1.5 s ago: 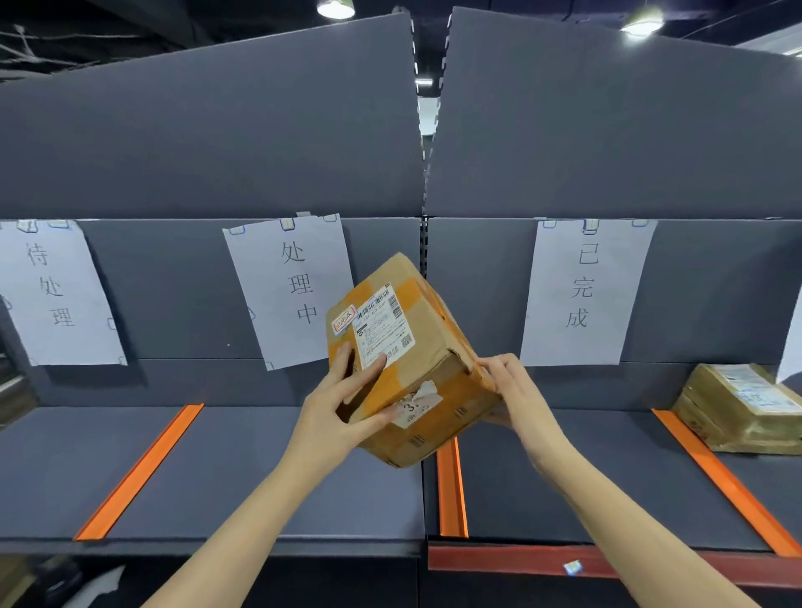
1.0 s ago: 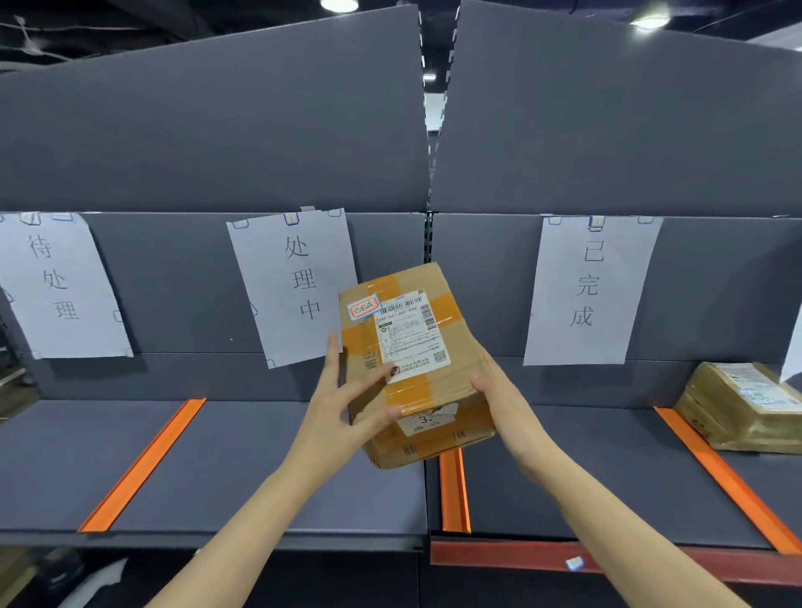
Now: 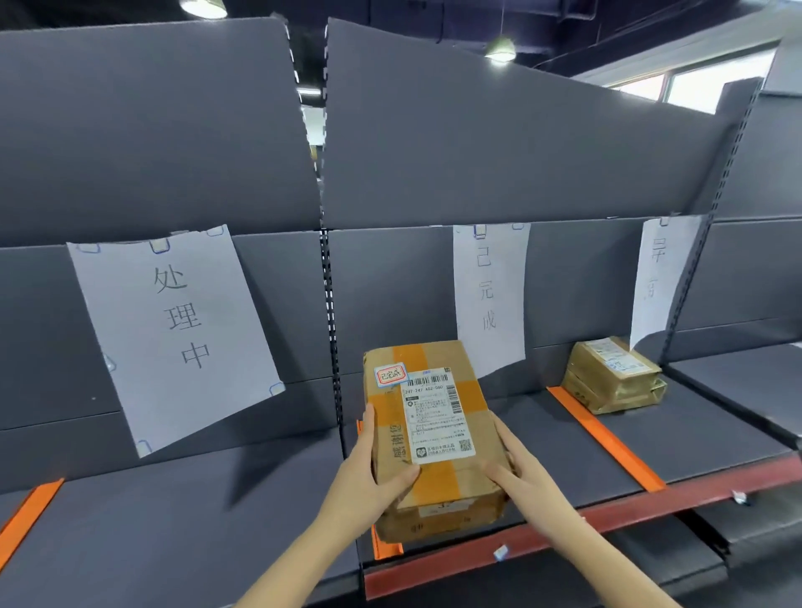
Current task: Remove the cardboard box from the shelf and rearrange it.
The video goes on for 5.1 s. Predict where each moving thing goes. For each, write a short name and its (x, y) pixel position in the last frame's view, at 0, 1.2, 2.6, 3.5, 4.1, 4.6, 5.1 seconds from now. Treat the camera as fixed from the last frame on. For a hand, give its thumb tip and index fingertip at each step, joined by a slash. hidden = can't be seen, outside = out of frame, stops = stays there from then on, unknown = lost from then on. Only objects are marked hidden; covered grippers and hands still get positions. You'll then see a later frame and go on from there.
orange-taped cardboard box: (432, 439) (420, 431) (411, 419) stops
left hand: (421, 462)/(371, 393) (416, 428)/(381, 397) (523, 438)/(511, 406) outside outside outside outside
right hand: (478, 457)/(480, 410) (449, 422)/(453, 388) (601, 448)/(609, 412) outside outside outside outside

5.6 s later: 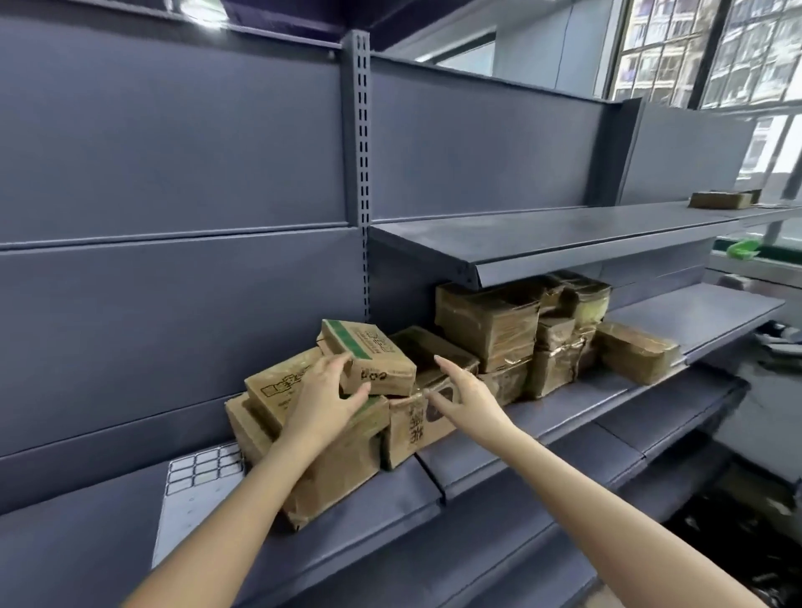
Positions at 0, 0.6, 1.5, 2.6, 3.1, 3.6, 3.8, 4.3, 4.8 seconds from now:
flat green-striped cardboard box: (367, 356) (367, 353) (174, 428) hidden hidden hidden hidden hidden hidden
left hand: (371, 377)/(352, 345) (379, 373)/(355, 330) (213, 507)/(154, 439) unknown
right hand: (423, 388)/(434, 349) (383, 378)/(391, 343) (241, 487)/(226, 404) unknown

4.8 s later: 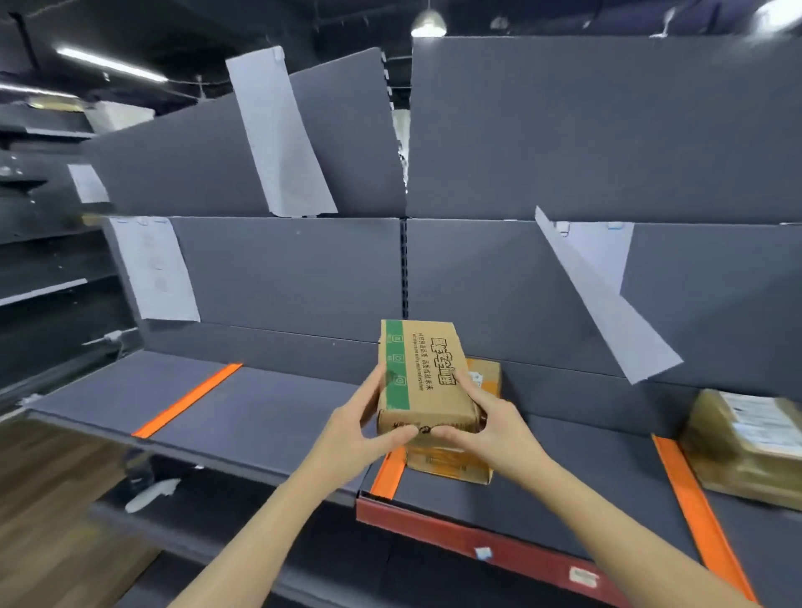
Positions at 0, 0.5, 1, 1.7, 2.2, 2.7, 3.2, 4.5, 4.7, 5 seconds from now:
flat green-striped cardboard box: (426, 379) (505, 386) (532, 385) (540, 374) (559, 384) (733, 482) outside outside outside outside
left hand: (414, 426)/(393, 359) (478, 390)/(475, 368) (505, 430)/(499, 358) (485, 395)/(451, 340) (510, 406)/(490, 351) (668, 486)/(634, 408) outside outside/(779, 517) outside/(759, 500) outside/(774, 510)
right hand: (430, 427)/(453, 360) (511, 449)/(533, 377) (552, 345)/(575, 302) (606, 384)/(622, 345) (594, 436)/(621, 382) (798, 561)/outside outside outside outside outside

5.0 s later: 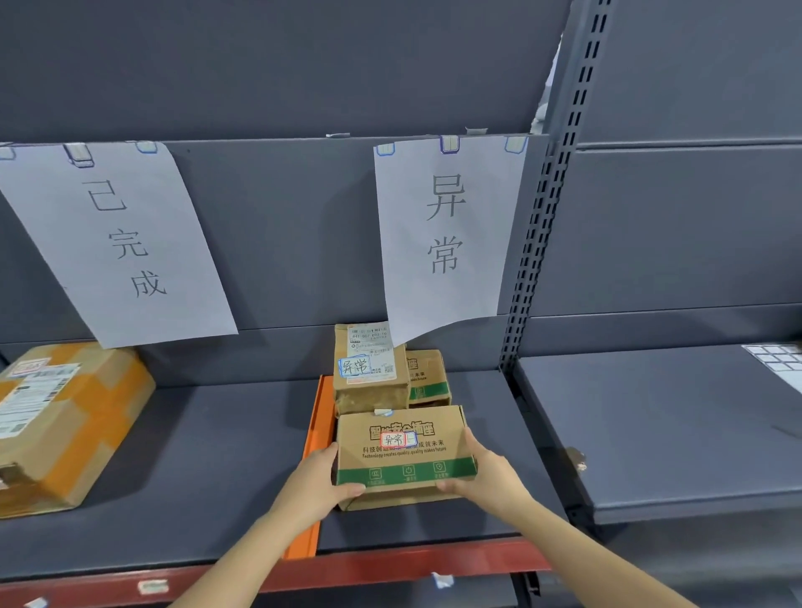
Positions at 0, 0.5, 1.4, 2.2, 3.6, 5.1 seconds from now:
left hand: (367, 483)/(355, 440) (407, 452)/(403, 408) outside outside outside unknown
right hand: (436, 481)/(456, 416) (484, 458)/(509, 415) outside outside outside outside

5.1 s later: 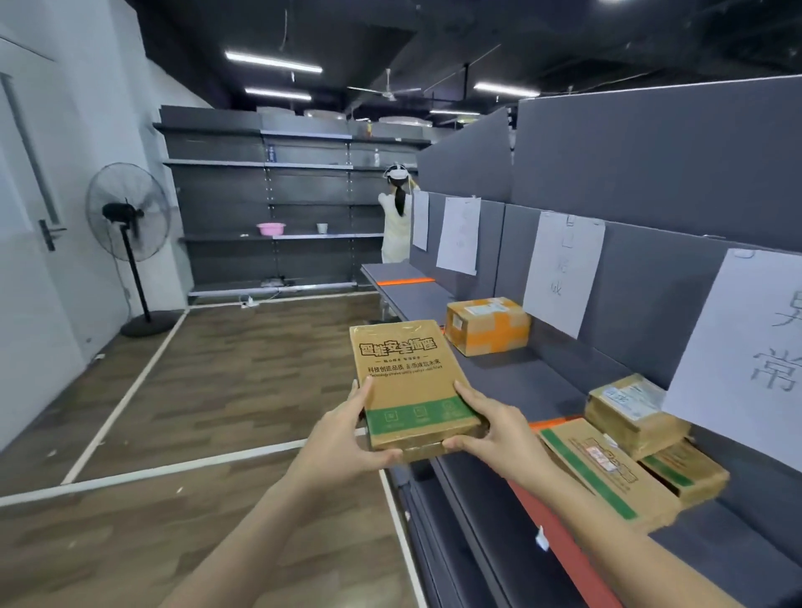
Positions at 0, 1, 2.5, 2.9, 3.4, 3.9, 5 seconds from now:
glossy green-striped cardboard box with white label: (414, 387) (380, 265) (415, 242) (418, 240) (421, 242) (416, 262) (453, 322)
left hand: (400, 448)/(369, 365) (365, 288)/(351, 252) (403, 250)/(414, 234) (409, 255)/(419, 235) (411, 259)/(419, 239) (400, 283)/(425, 256) (434, 338)/(462, 321)
right hand: (444, 441)/(456, 376) (386, 282)/(397, 253) (401, 246)/(413, 233) (411, 251)/(432, 232) (420, 253)/(431, 238) (401, 286)/(419, 261) (440, 347)/(465, 334)

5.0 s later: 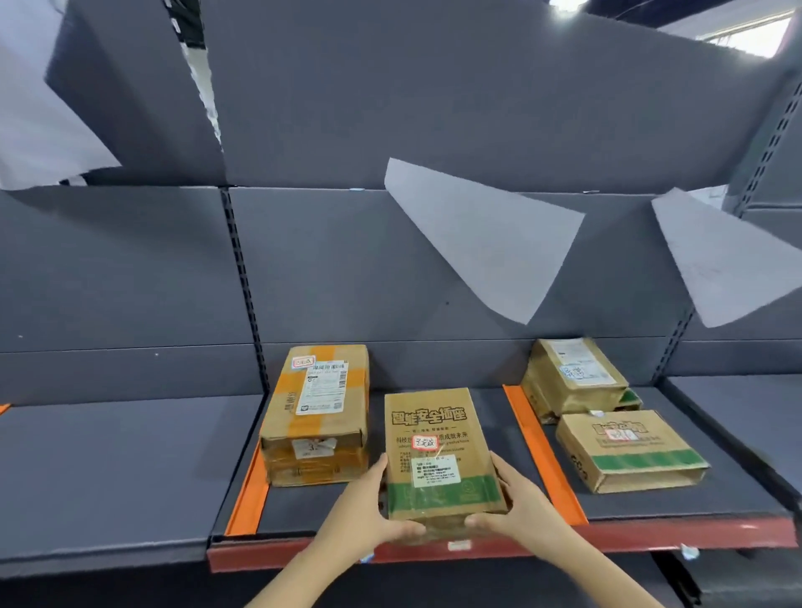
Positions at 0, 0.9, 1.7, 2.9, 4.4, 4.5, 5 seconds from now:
glossy green-striped cardboard box with white label: (439, 460) (427, 434) (414, 407) (424, 447) hidden hidden hidden
left hand: (432, 520)/(384, 438) (411, 503)/(363, 424) (391, 463)/(364, 413) (681, 558)/(669, 489) outside outside outside
right hand: (463, 522)/(466, 456) (443, 477)/(445, 418) (426, 444)/(430, 403) (790, 591)/outside outside outside outside

